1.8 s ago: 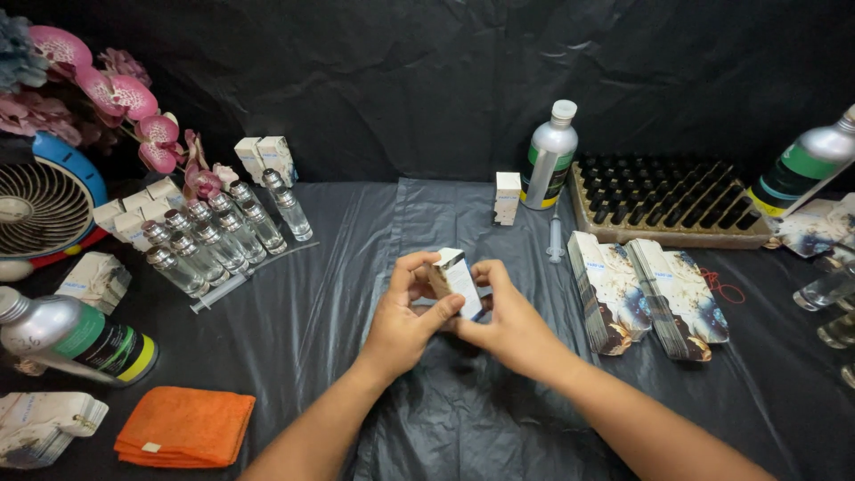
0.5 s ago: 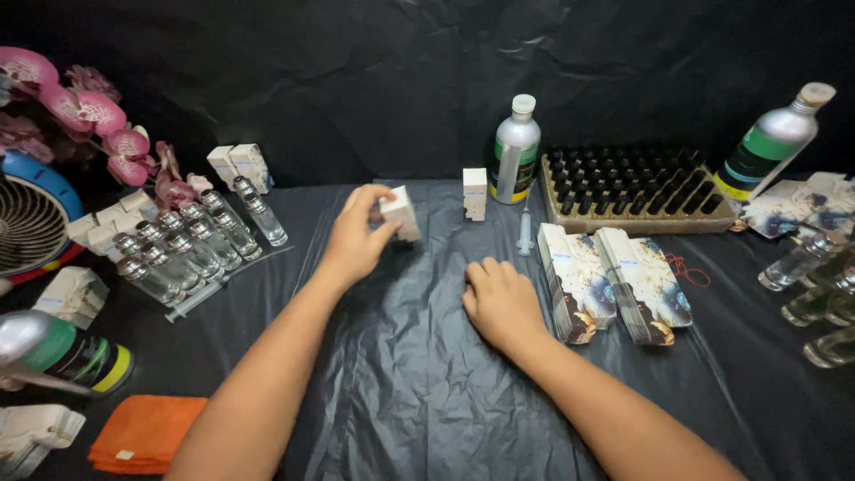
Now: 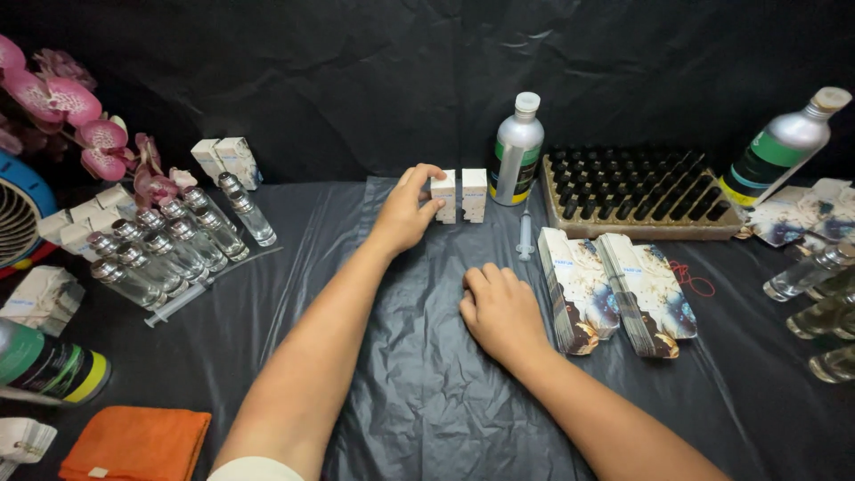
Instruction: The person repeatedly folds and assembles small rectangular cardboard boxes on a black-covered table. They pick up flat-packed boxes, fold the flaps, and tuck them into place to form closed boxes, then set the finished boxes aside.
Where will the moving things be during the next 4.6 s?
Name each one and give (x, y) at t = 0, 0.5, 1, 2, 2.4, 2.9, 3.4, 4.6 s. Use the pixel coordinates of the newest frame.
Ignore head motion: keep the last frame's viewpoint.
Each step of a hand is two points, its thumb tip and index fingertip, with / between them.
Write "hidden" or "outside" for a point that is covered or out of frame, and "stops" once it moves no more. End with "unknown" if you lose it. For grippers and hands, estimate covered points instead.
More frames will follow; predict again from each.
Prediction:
left hand: (441, 202)/(444, 177) (449, 207)/(445, 165) (449, 209)/(444, 162) (449, 212)/(439, 160) (446, 215)/(434, 163) (416, 258)/(397, 195) (402, 298)/(393, 252) (402, 302)/(403, 267)
right hand: (470, 295)/(472, 289) (470, 295)/(471, 289) (470, 295)/(471, 289) (470, 295)/(471, 288) (470, 296)/(472, 290) (508, 241)/(507, 238) (625, 234)/(646, 244) (656, 260)/(668, 239)

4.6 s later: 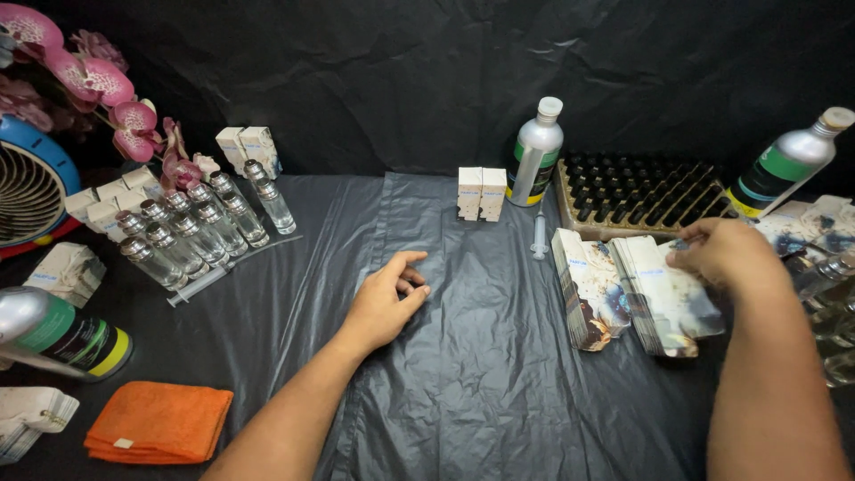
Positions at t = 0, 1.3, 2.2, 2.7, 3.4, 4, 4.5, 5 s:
small floral-print white cardboard box: (679, 290) (467, 288) (464, 270) (476, 289) (473, 285) (473, 287) (470, 278) (467, 278)
left hand: (425, 291)/(426, 258) (453, 293)/(458, 266) (468, 300)/(468, 300) (482, 316)/(482, 317) (479, 313)/(477, 315) (480, 314)/(480, 316) (474, 308)/(474, 311) (476, 307)/(474, 311)
right hand: (669, 262)/(681, 244) (481, 261)/(483, 257) (449, 296)/(451, 284) (476, 262)/(473, 257) (473, 282)/(466, 271) (475, 272)/(468, 263) (466, 289)/(462, 279) (464, 291)/(461, 283)

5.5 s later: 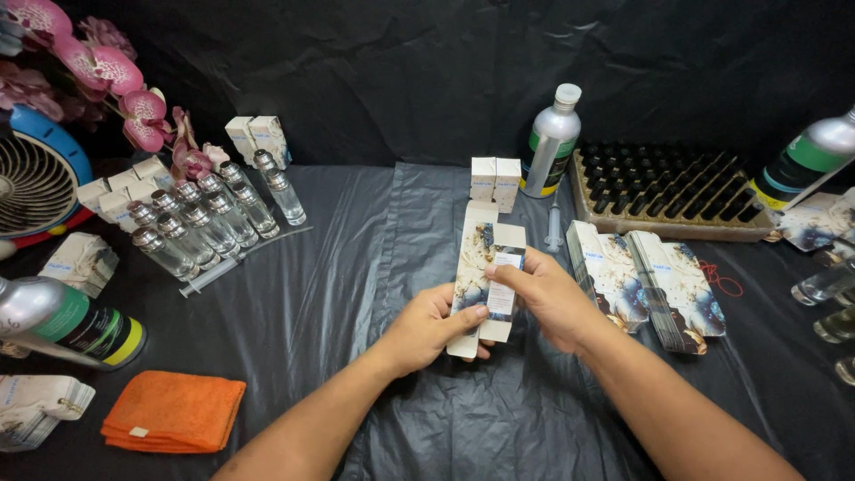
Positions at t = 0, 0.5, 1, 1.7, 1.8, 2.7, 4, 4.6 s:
small floral-print white cardboard box: (485, 278) (490, 283) (489, 280) (493, 251) (487, 241) (476, 282) (500, 324) (500, 327)
left hand: (493, 307)/(490, 311) (496, 314)/(494, 315) (493, 309)/(491, 314) (473, 300)/(463, 265) (452, 277)/(443, 253) (436, 273)/(435, 230) (498, 339)/(498, 282) (498, 340)/(499, 283)
right hand: (489, 274)/(480, 265) (496, 259)/(490, 254) (490, 268)/(483, 259) (530, 226)/(526, 230) (531, 227)/(526, 230) (487, 310)/(475, 260) (507, 242)/(495, 233) (491, 256)/(491, 244)

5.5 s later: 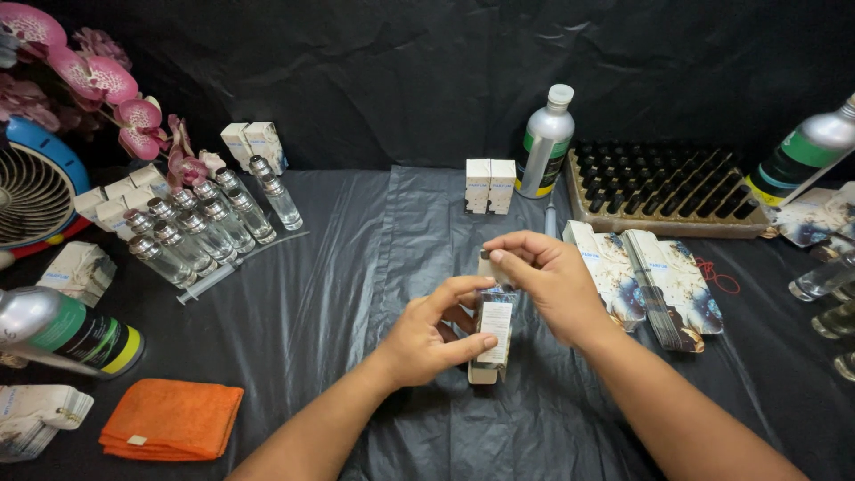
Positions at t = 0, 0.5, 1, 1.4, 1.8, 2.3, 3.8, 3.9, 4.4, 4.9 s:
small floral-print white cardboard box: (493, 329) (494, 328) (497, 333) (496, 331) (495, 333) (491, 328) (479, 319) (479, 319) (470, 303) (460, 283)
left hand: (490, 341)/(488, 283) (492, 342)/(492, 285) (495, 344)/(494, 285) (494, 342)/(494, 284) (495, 343)/(494, 285) (488, 341)/(488, 283) (477, 328)/(465, 272) (476, 325)/(465, 271) (465, 308)/(450, 240) (448, 280)/(435, 249)
right hand: (491, 254)/(485, 245) (501, 255)/(489, 243) (480, 258)/(482, 249) (484, 257)/(484, 248) (483, 256)/(483, 250) (494, 254)/(486, 247) (495, 264)/(476, 260) (494, 266)/(477, 264) (479, 290)/(475, 230) (475, 316)/(475, 242)

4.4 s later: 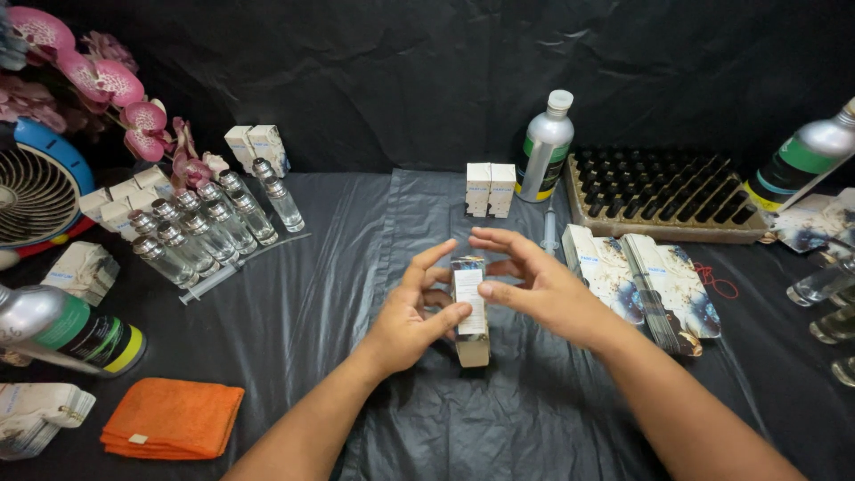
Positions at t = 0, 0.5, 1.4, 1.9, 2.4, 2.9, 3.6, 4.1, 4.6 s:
small floral-print white cardboard box: (470, 305) (461, 284) (478, 293) (476, 298) (484, 310) (494, 321) stops
left hand: (466, 309)/(452, 242) (449, 281)/(436, 251) (473, 313)/(456, 248) (474, 313)/(466, 255) (482, 322)/(480, 274) (495, 336)/(494, 287) stops
right hand: (480, 291)/(476, 232) (476, 317)/(476, 244) (482, 285)/(500, 227) (481, 284)/(476, 263) (495, 254)/(486, 233) (485, 260)/(489, 248) (498, 257)/(490, 245) (487, 262)/(489, 248) (489, 260)/(488, 250)

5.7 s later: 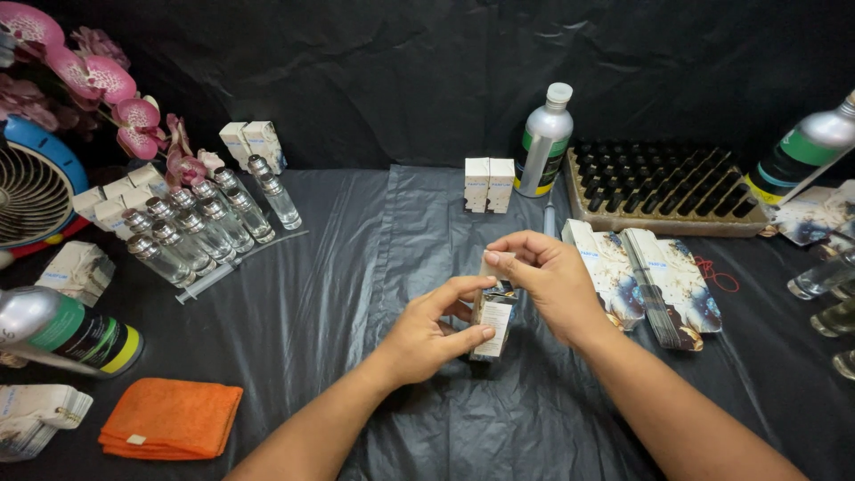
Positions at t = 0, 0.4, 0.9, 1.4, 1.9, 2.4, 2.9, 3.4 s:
small floral-print white cardboard box: (492, 318) (490, 316) (487, 316) (485, 314) (472, 298) (469, 310) (470, 299) (469, 293)
left hand: (489, 331)/(491, 282) (485, 328)/(487, 279) (483, 328)/(485, 279) (480, 325)/(480, 276) (470, 313)/(465, 262) (471, 327)/(482, 281) (464, 319)/(454, 249) (464, 314)/(446, 236)
right hand: (486, 256)/(486, 246) (489, 253)/(485, 243) (493, 252)/(485, 241) (500, 250)/(487, 239) (475, 280)/(477, 229) (472, 296)/(472, 236) (487, 267)/(478, 224) (475, 288)/(478, 227)

